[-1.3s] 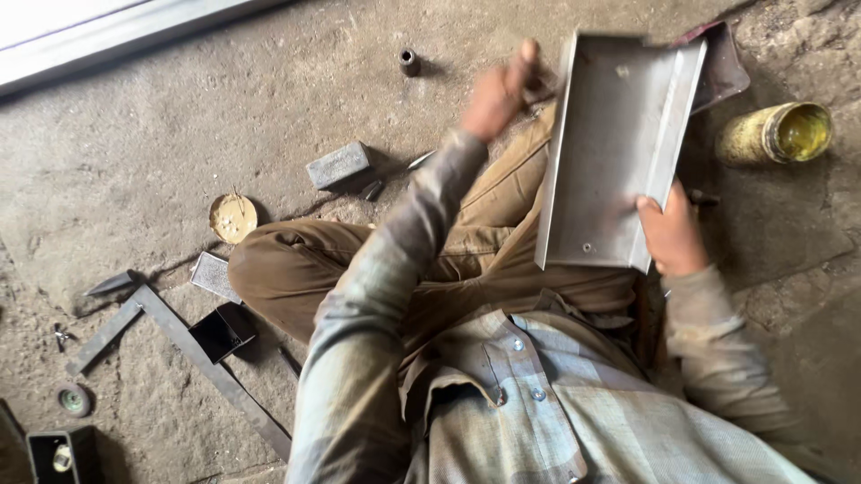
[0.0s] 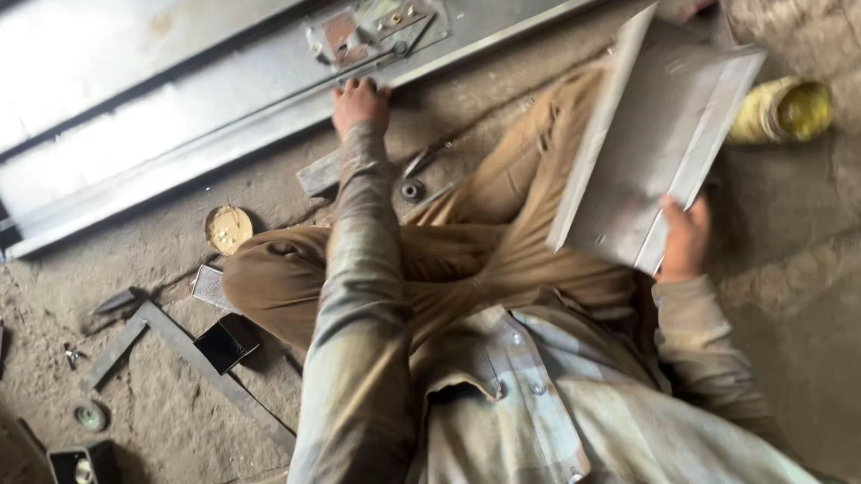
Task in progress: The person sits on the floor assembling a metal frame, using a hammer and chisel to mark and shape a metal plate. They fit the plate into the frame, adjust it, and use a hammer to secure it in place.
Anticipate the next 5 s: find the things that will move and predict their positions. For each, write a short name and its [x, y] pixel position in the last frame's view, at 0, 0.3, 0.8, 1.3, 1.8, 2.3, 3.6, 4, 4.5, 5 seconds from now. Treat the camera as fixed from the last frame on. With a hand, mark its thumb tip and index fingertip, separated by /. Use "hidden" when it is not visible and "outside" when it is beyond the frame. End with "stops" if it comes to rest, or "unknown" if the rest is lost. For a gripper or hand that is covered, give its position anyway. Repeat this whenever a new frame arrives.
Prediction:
folded sheet metal tray: [655, 145] [828, 246] [775, 259] stops
long steel door frame panel: [229, 87] [261, 103] outside stops
left hand: [388, 91]/[373, 90] [357, 98]/[358, 94] [321, 111]/[321, 65] [392, 266]/[373, 250] [325, 85]/[317, 77] [325, 76]/[326, 72] [331, 69]/[325, 81] [333, 72]/[326, 78] [331, 77]/[329, 83] [326, 76]/[331, 84]
right hand: [665, 200]/[669, 179] [804, 256]/[805, 251] [815, 299]/[850, 307] [552, 91]/[543, 81] [465, 28]/[432, 16] [427, 19]/[453, 18] [434, 23]/[452, 19] [435, 20]/[453, 21] [435, 20]/[446, 19] [438, 28]/[456, 9]

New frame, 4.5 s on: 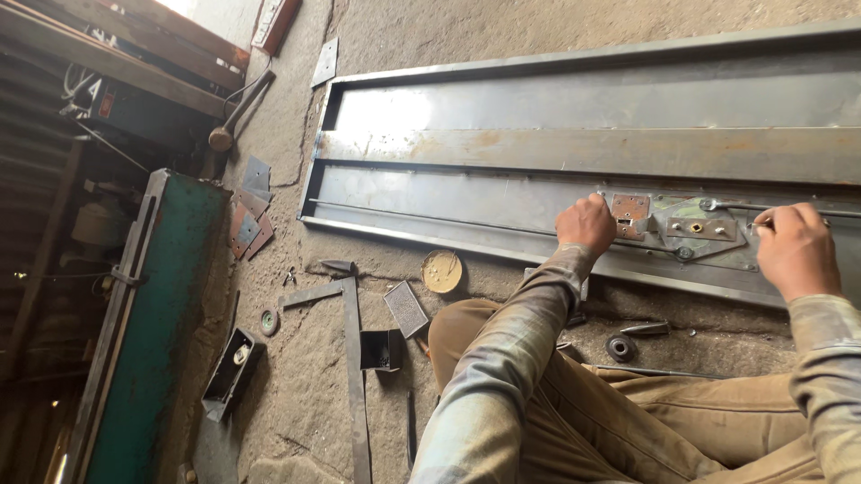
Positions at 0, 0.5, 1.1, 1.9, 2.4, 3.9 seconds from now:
left hand: [600, 212]/[594, 214] [597, 209]/[595, 215] [614, 203]/[595, 222] [609, 209]/[597, 210] [616, 197]/[599, 208] [635, 236]/[646, 235]
right hand: [752, 222]/[766, 227] [749, 229]/[786, 222] [755, 224]/[779, 236] [754, 223]/[776, 221] [763, 227]/[769, 222] outside

